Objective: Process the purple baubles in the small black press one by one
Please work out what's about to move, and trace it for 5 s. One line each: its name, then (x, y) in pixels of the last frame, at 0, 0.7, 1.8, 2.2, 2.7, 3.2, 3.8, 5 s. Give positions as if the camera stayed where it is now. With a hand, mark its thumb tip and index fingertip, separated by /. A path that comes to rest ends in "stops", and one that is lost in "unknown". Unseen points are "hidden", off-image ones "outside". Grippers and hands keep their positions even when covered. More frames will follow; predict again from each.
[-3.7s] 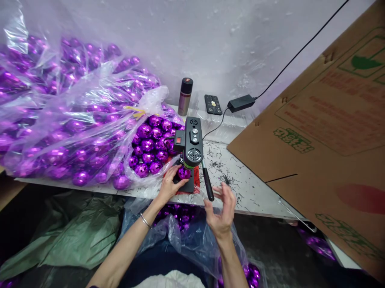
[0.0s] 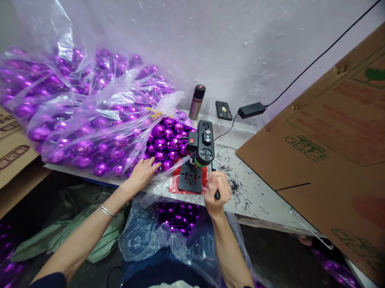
shiny purple bauble: hidden (168, 169) (194, 173) (193, 174) (193, 174) (193, 174) (187, 188) hidden
left hand: (151, 171)/(161, 165) (166, 167)/(170, 166) (196, 180)/(191, 167) (196, 181)/(191, 167) (196, 181)/(191, 168) (196, 182)/(191, 168) (191, 195)/(183, 178) (172, 171)/(170, 159)
right hand: (212, 178)/(207, 189) (212, 179)/(206, 190) (215, 176)/(208, 184) (212, 181)/(206, 190) (210, 189)/(202, 193) (216, 180)/(208, 190) (218, 173)/(210, 183) (215, 176)/(208, 188)

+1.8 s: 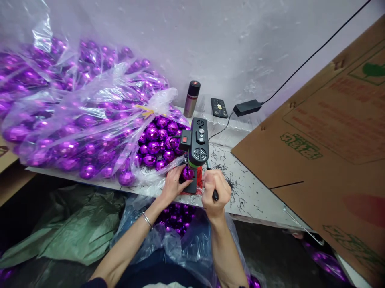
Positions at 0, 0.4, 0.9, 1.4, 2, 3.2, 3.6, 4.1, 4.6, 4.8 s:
black press lever handle: (214, 187) (209, 192) (204, 193) (211, 191) (214, 186) (209, 188) (211, 189) (211, 189) (212, 188) (214, 187)
shiny purple bauble: (188, 173) (187, 174) (188, 174) (187, 174) (181, 188) hidden hidden hidden hidden hidden
shiny purple bauble: hidden hidden hidden hidden hidden (169, 161) (179, 159) (180, 162) (159, 172) (168, 178)
left hand: (191, 180)/(186, 166) (190, 181)/(186, 167) (190, 181)/(185, 167) (191, 181)/(185, 167) (185, 196)/(177, 179) (165, 171)/(164, 158) (175, 163)/(175, 153) (183, 163)/(179, 156) (156, 171)/(159, 168) (161, 172)/(169, 174)
right hand: (208, 178)/(200, 186) (205, 183)/(199, 192) (203, 190)/(195, 194) (209, 182)/(200, 192) (211, 174)/(203, 186) (208, 178)/(201, 190) (208, 179)/(200, 190) (207, 180)/(200, 190) (208, 179)/(201, 189) (210, 174)/(203, 186)

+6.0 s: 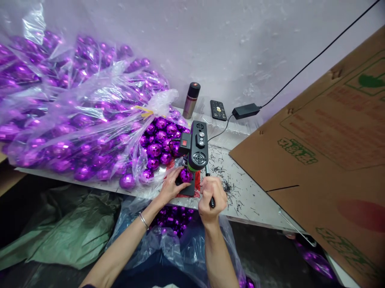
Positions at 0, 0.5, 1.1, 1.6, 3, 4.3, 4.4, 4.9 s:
shiny purple bauble: hidden hidden hidden hidden (151, 159) (186, 176) stops
left hand: (189, 183)/(185, 168) (189, 182)/(185, 168) (190, 183)/(185, 168) (190, 182)/(186, 167) (157, 160)/(154, 149) (189, 183)/(185, 168) stops
right hand: (207, 185)/(199, 195) (203, 193)/(196, 198) (203, 194)/(195, 198) (208, 186)/(199, 194) (208, 183)/(200, 194) (205, 188)/(197, 196) (205, 190)/(196, 196) (204, 194)/(195, 198)

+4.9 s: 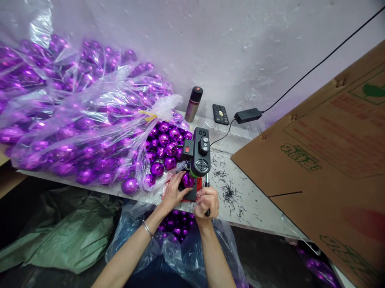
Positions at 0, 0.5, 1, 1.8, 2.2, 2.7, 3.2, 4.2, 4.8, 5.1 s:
black press lever handle: (207, 203) (203, 201) (217, 200) (217, 200) (220, 198) (217, 200) (208, 203) (208, 203) (213, 201) (213, 201)
shiny purple bauble: (188, 181) (189, 180) (190, 195) hidden hidden hidden hidden hidden hidden hidden
shiny purple bauble: hidden hidden (157, 170) (160, 168) (183, 178) (187, 178) (188, 179) (188, 181) (184, 247) (184, 247)
left hand: (190, 187)/(186, 173) (190, 186)/(187, 172) (176, 202)/(176, 186) (158, 168)/(160, 158) (184, 181)/(179, 170) (188, 186)/(185, 172) (189, 186)/(186, 173) (189, 185)/(187, 172) (165, 182)/(165, 170) (167, 173)/(164, 161)
right hand: (207, 200)/(197, 203) (205, 199)/(196, 203) (214, 187)/(206, 199) (213, 187)/(205, 199) (215, 186)/(206, 197) (212, 189)/(205, 199) (206, 198)/(198, 202) (207, 196)/(199, 202) (211, 191)/(202, 202) (210, 191)/(202, 202)

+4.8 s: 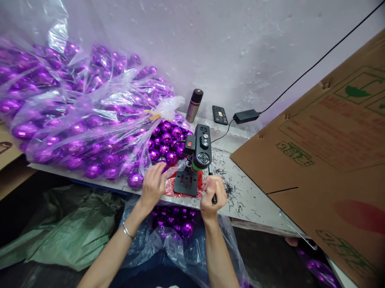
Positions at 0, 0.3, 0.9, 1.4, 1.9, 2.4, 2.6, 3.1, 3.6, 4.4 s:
black press lever handle: (214, 192) (213, 192) (220, 186) (219, 189) (209, 195) (208, 195) (204, 196) (220, 186) stops
shiny purple bauble: (162, 164) (165, 165) (183, 181) (189, 176) (189, 177) (189, 177) (189, 178) (189, 176) (188, 213) hidden
shiny purple bauble: hidden hidden (172, 159) (172, 159) (172, 159) (172, 159) (172, 159) (172, 159) (172, 159) (166, 165)
left hand: (168, 177)/(167, 166) (169, 170)/(166, 158) (184, 185)/(180, 171) (191, 181)/(188, 168) (191, 181)/(188, 169) (191, 181)/(187, 170) (192, 181)/(188, 170) (192, 181)/(187, 169) (191, 223)/(188, 197) (166, 162)/(168, 159)
right hand: (211, 183)/(203, 193) (211, 183)/(203, 193) (215, 174)/(208, 185) (214, 178)/(206, 188) (208, 190)/(199, 195) (207, 193)/(198, 195) (204, 193)/(197, 196) (216, 175)/(208, 186) stops

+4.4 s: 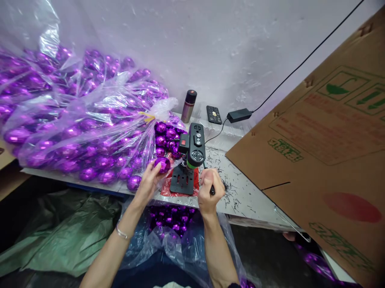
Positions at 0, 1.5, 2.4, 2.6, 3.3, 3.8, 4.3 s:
black press lever handle: (211, 184) (203, 193) (201, 192) (203, 190) (206, 189) (207, 188) (213, 183)
shiny purple bauble: (162, 166) (185, 176) (185, 175) (185, 175) hidden hidden hidden
shiny purple bauble: hidden hidden hidden hidden hidden (161, 150) (174, 172)
left hand: (161, 162)/(163, 159) (188, 181)/(183, 169) (188, 180)/(183, 169) (188, 180)/(183, 168) (164, 155)/(163, 149) (167, 151)/(161, 147) (171, 170)/(171, 163)
right hand: (208, 173)/(201, 185) (202, 189)/(194, 194) (199, 190)/(192, 195) (203, 186)/(195, 192) (204, 180)/(197, 190) (205, 179)/(198, 189) (208, 171)/(202, 184)

